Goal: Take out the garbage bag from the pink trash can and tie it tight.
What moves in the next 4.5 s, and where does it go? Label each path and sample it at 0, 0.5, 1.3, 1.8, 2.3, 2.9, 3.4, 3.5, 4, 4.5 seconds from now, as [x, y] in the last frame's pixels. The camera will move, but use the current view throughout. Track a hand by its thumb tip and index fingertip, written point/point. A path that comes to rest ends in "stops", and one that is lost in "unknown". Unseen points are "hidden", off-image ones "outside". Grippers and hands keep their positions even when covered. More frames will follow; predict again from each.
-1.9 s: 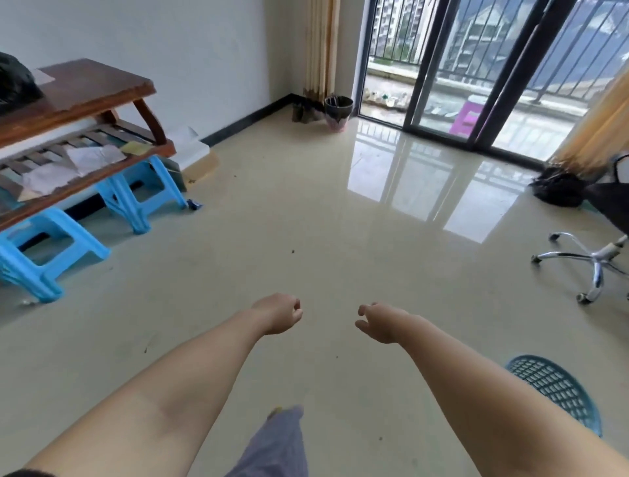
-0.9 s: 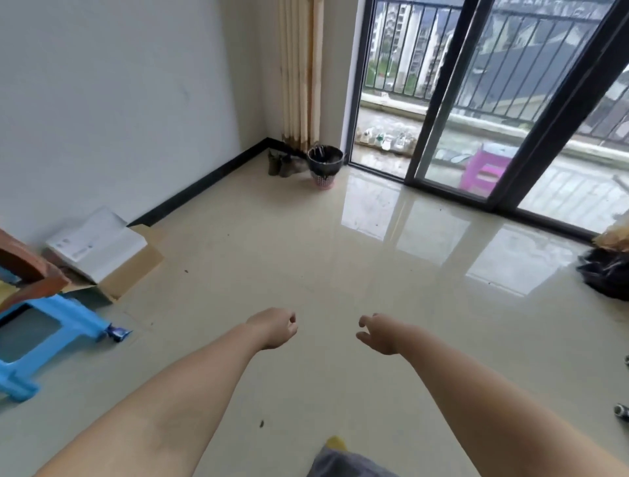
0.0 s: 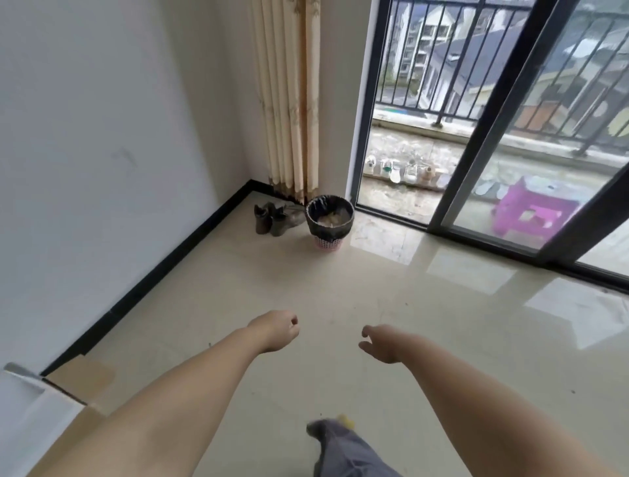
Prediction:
black garbage bag: [329, 217] [329, 217] [329, 217] [328, 215] [329, 224] [329, 225] [328, 221] [328, 222] [322, 227] [324, 231]
pink perforated trash can: [328, 234] [328, 234] [328, 234] [324, 224] [321, 224] [314, 216] stops
left hand: [296, 323]/[294, 325] [299, 213]/[297, 219] [310, 218]/[310, 223] [314, 221]/[315, 225] [313, 223]/[314, 230] [314, 234]/[318, 232] [304, 215]/[304, 215] [307, 211]/[307, 210] [323, 216]/[324, 218] [325, 217]/[328, 219]
right hand: [360, 340]/[365, 330] [343, 224]/[348, 225] [327, 225]/[330, 230] [333, 227]/[330, 231] [341, 235]/[339, 238] [330, 242]/[326, 241] [356, 234]/[356, 230] [359, 227]/[358, 221] [333, 224]/[332, 220] [331, 221]/[328, 215]

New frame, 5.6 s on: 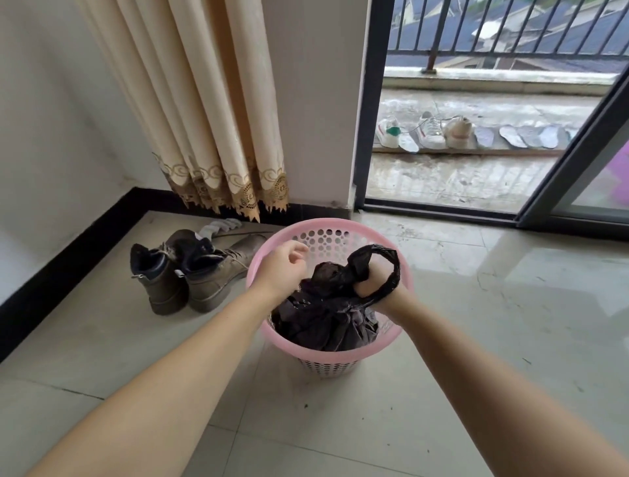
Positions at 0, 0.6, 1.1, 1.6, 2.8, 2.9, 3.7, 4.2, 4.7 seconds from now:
black garbage bag: [327, 310] [374, 311] [420, 311] [395, 357] [374, 324] [376, 323] [377, 339] [380, 355] [375, 366]
pink perforated trash can: [329, 303] [309, 253] [304, 242] [299, 237] stops

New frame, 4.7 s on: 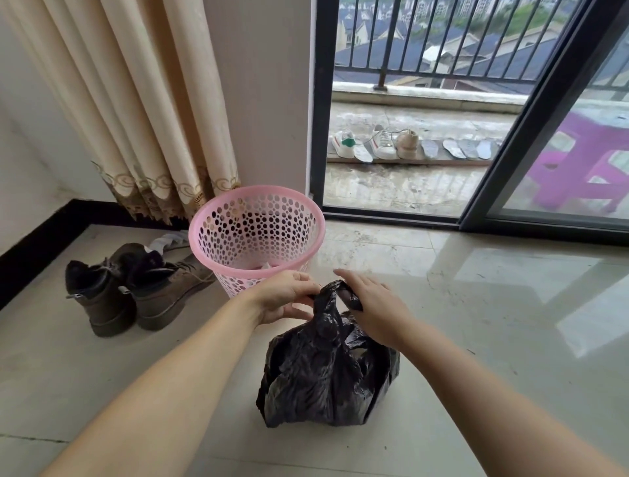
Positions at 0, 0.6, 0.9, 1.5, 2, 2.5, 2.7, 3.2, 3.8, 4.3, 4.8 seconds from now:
black garbage bag: [327, 369] [326, 374] [326, 369] [333, 388] [349, 395] [350, 369] [367, 346] hidden hidden hidden hidden
left hand: [325, 292]/[319, 293] [219, 327]/[216, 328] [255, 281]/[253, 281] [346, 310]/[349, 311] [352, 320]/[327, 330] [346, 314]/[317, 326] [360, 255]/[323, 265] unknown
right hand: [339, 291]/[333, 270] [437, 353]/[424, 353] [409, 297]/[407, 311] [326, 311]/[346, 319] [358, 329]/[371, 334] [366, 323]/[372, 322] [383, 274]/[399, 269] unknown

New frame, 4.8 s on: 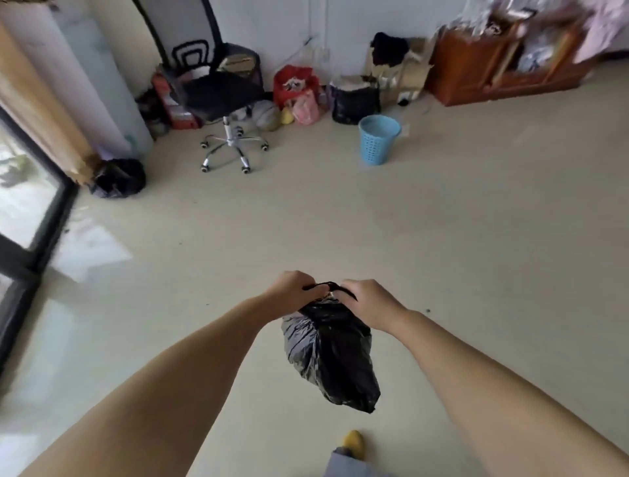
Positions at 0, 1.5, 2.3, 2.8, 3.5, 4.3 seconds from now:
black garbage bag: [332, 352] [626, 171] outside outside outside outside
left hand: [327, 286]/[301, 297] outside outside outside outside outside
right hand: [335, 292]/[343, 303] outside outside outside outside outside

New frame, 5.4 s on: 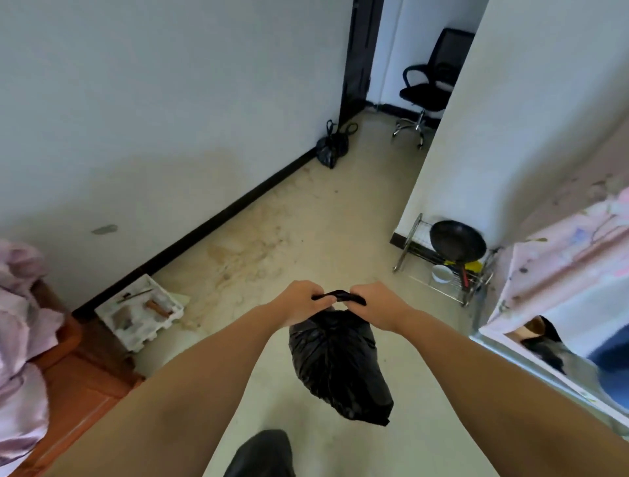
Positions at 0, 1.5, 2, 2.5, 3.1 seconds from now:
black garbage bag: [339, 364] [324, 111] [324, 88] [330, 87] [317, 129]
left hand: [333, 296]/[312, 307] [328, 92]/[320, 91] [329, 75]/[322, 79] [327, 79]/[322, 85] [306, 109]/[306, 111]
right hand: [345, 300]/[356, 310] [332, 93]/[335, 98] [332, 76]/[335, 78] [330, 76]/[332, 81] [314, 123]/[314, 126]

